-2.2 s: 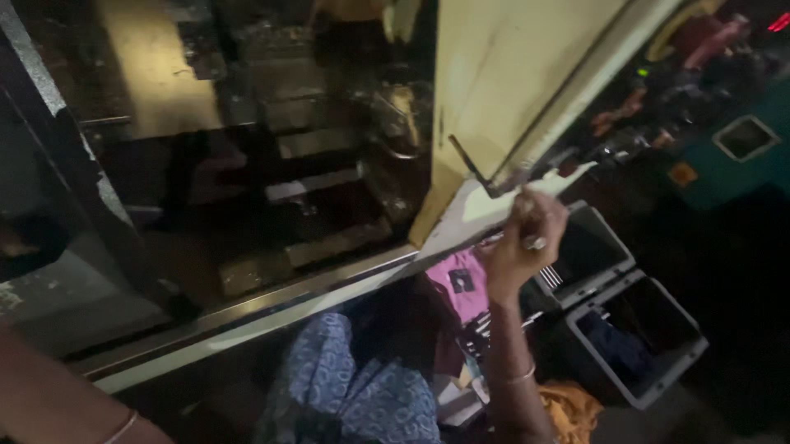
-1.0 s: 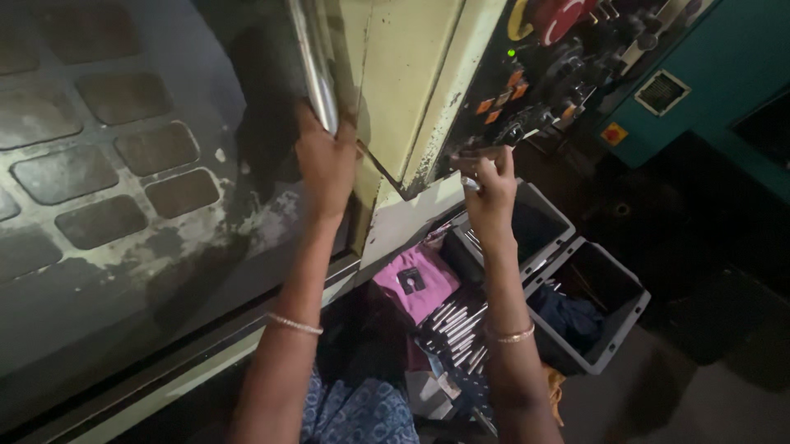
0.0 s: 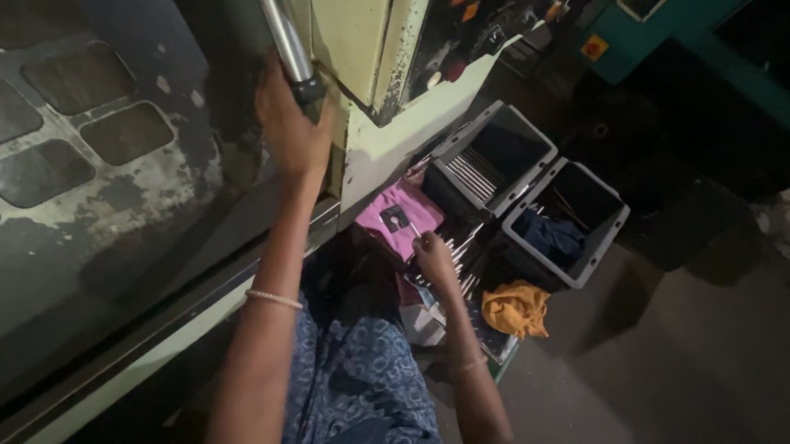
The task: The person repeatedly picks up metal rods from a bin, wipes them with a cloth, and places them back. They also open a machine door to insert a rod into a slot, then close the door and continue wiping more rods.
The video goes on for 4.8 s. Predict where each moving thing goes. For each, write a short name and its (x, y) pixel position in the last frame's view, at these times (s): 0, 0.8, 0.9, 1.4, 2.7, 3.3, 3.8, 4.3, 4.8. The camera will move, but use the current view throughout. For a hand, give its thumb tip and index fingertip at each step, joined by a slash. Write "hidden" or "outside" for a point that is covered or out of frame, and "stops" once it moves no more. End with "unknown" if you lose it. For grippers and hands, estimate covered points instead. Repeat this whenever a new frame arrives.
shiny machined metal rod: (416, 233) (376, 240) (379, 240) (374, 274) (380, 312) (399, 232) (416, 200) (453, 171) (462, 180)
small black square gauge: (395, 218) (364, 252) (368, 253) (355, 274) (347, 287) (390, 246) (393, 225) stops
left hand: (328, 86)/(274, 50) (354, 235)/(356, 238) (356, 235)/(360, 249) (344, 237)/(354, 257) (338, 248)/(342, 270) (355, 256)/(347, 244) (376, 262)/(374, 251) (387, 284)/(388, 275) (394, 284)/(396, 276)
right hand: (412, 237)/(419, 237) (370, 252)/(373, 251) (381, 254)/(376, 259) (386, 280)/(380, 270) (352, 307)/(372, 317) (392, 238)/(395, 242) (409, 205)/(414, 204) (449, 160)/(454, 173) (450, 171)/(455, 168)

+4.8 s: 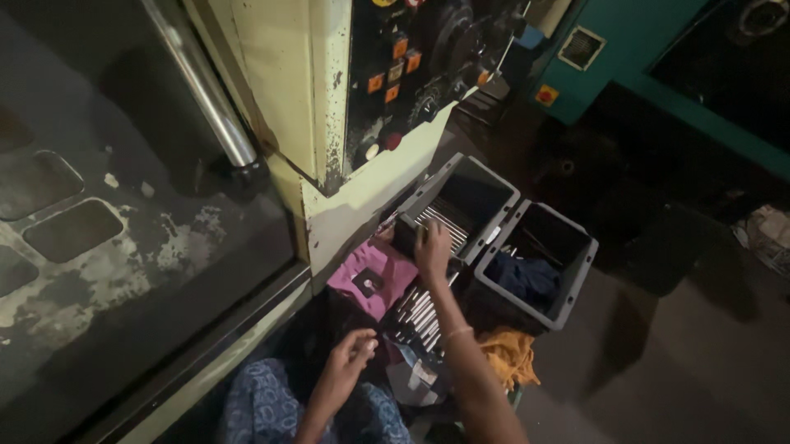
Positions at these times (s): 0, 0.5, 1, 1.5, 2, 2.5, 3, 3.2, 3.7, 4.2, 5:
orange cloth: (509, 358) (509, 358) (505, 357) (486, 350) outside (454, 423) outside outside outside (435, 420) (438, 420)
dark blue cloth: (523, 279) (523, 279) (523, 279) (523, 279) (523, 279) (523, 279) (519, 276) (515, 274) (599, 294) (540, 359) (499, 361)
left hand: (373, 345)/(376, 336) (378, 352)/(382, 342) (378, 358)/(384, 347) (400, 365)/(406, 358) (497, 437)/(478, 402) (471, 408)/(462, 390) outside/(468, 427) (468, 439)/(466, 423) (471, 440)/(471, 427) (434, 400)/(431, 387) (435, 404)/(435, 388)
right hand: (420, 224)/(425, 220) (360, 345)/(371, 305) (477, 348)/(495, 330) (513, 353)/(510, 349) (502, 399)/(501, 397) (466, 437)/(470, 426) (517, 269)/(544, 259) (506, 279)/(530, 265) (641, 292)/(630, 285) (557, 371)/(551, 380) (508, 353)/(525, 341)

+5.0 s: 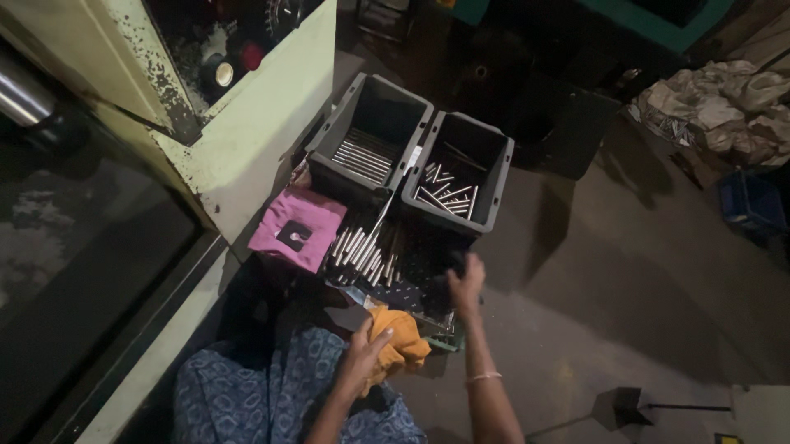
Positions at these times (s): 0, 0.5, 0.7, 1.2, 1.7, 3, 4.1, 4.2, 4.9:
orange cloth: (397, 342) (456, 296) (441, 291) (433, 295) (444, 262) (432, 265) stops
dark blue cloth: (442, 274) (539, 287) (563, 304) (545, 306) (548, 306) (532, 284) (497, 230) (483, 218) (434, 230)
left hand: (392, 328)/(390, 315) (452, 278)/(432, 255) (442, 290)/(434, 252) (452, 280)/(462, 269) (440, 277)/(464, 253) (470, 252)/(476, 246) (442, 328)/(463, 295) (436, 316)/(456, 283) (420, 322)/(439, 301)
right hand: (450, 264)/(463, 249) (571, 274)/(581, 261) (592, 289)/(598, 271) (580, 290)/(583, 274) (586, 288)/(588, 270) (640, 256)/(617, 261) (509, 170)/(497, 173) (491, 165)/(481, 170) (437, 160)/(433, 166)

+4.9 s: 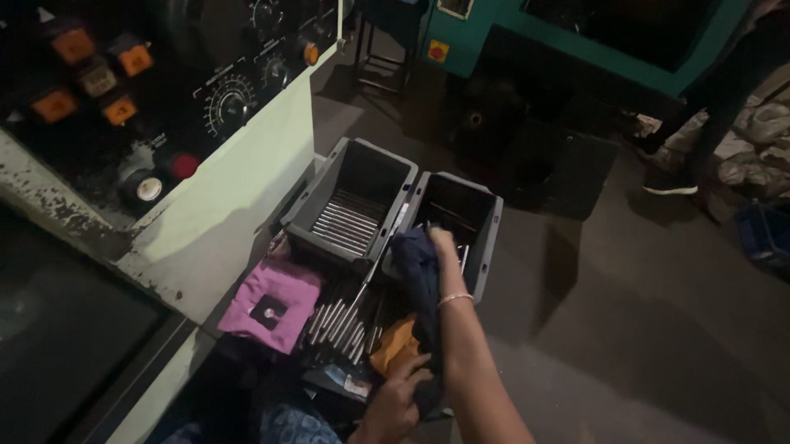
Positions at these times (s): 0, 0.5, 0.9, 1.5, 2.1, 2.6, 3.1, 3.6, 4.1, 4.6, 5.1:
dark blue cloth: (422, 296) (436, 306) (463, 352) (464, 382) (403, 417) (425, 409) (369, 434) outside (330, 411) (351, 404) (453, 359)
metal rod: hidden hidden hidden (473, 348) (421, 352) (415, 406) (399, 399) (375, 436) (383, 321) (377, 337) hidden
left hand: (408, 402)/(428, 377) (377, 361)/(383, 328) (455, 343)/(451, 317) (418, 332)/(410, 312) (388, 411)/(396, 397) (387, 441)/(395, 413) (345, 416)/(326, 384) (315, 399)/(308, 368) (303, 403)/(293, 375) (329, 399)/(326, 381) (389, 429)/(398, 404)
right hand: (426, 217)/(423, 223) (500, 274)/(499, 266) (449, 377)/(485, 343) (502, 363)/(500, 353) (435, 359)/(408, 349) (449, 335)/(433, 329) (415, 383)/(417, 384) outside (368, 323)/(374, 336) (359, 347)/(361, 339) (499, 247)/(511, 260)

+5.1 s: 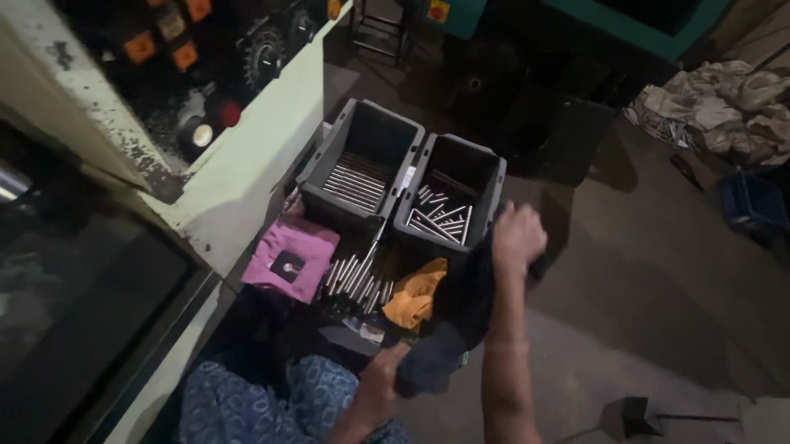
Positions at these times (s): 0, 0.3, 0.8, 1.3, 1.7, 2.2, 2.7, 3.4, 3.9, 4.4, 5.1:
dark blue cloth: (459, 308) (423, 314) (422, 310) (422, 314) (411, 288) (385, 320) (417, 353) (385, 367) (345, 373) (343, 362) (441, 348)
metal rod: hidden hidden hidden hidden (450, 229) hidden hidden (390, 329) (375, 298) (370, 283) hidden
left hand: (403, 370)/(409, 348) (394, 364)/(384, 327) (399, 343)/(389, 321) (400, 353)/(395, 330) (371, 321)/(367, 287) (373, 291)/(362, 274) (367, 322)/(373, 301) (338, 347)/(338, 325) (328, 329)/(332, 313) (342, 343)/(346, 326) (398, 387)/(401, 368)
right hand: (503, 206)/(513, 218) (420, 210)/(435, 211) (421, 234)/(428, 227) (432, 210)/(444, 206) (468, 248)/(451, 259) (392, 324)/(389, 319) (455, 294)/(450, 292) (441, 317)/(434, 306) (384, 332)/(368, 343) (355, 291)/(368, 298) (521, 297)/(526, 291)

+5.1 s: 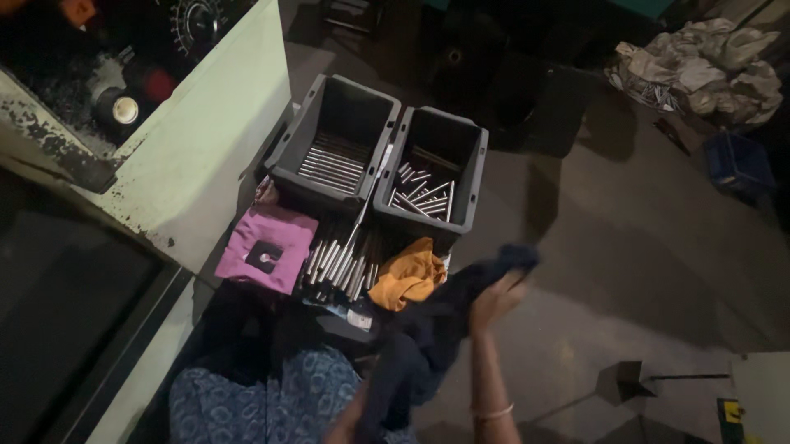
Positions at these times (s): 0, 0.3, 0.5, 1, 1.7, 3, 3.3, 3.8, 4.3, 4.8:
dark blue cloth: (434, 327) (439, 286) (415, 290) (409, 302) (446, 286) (392, 312) (403, 329) (332, 336) (364, 339) (486, 352)
metal rod: hidden hidden hidden hidden (453, 197) (409, 264) (419, 314) (366, 264) (357, 276) hidden
left hand: (393, 370)/(395, 350) (402, 347)/(395, 331) (388, 326)/(380, 311) (390, 320)/(380, 307) (400, 358)/(395, 338) (388, 332)/(395, 319) (391, 359)/(386, 342) (284, 308)/(299, 296) (321, 331)/(335, 318) (431, 389)/(433, 370)
right hand: (512, 270)/(517, 263) (477, 160)/(479, 159) (438, 170)/(440, 169) (433, 179)/(437, 177) (492, 215)/(489, 214) (417, 290)/(408, 278) (430, 269)/(429, 266) (361, 293)/(359, 301) (439, 271)/(445, 265) (481, 321)/(482, 313)

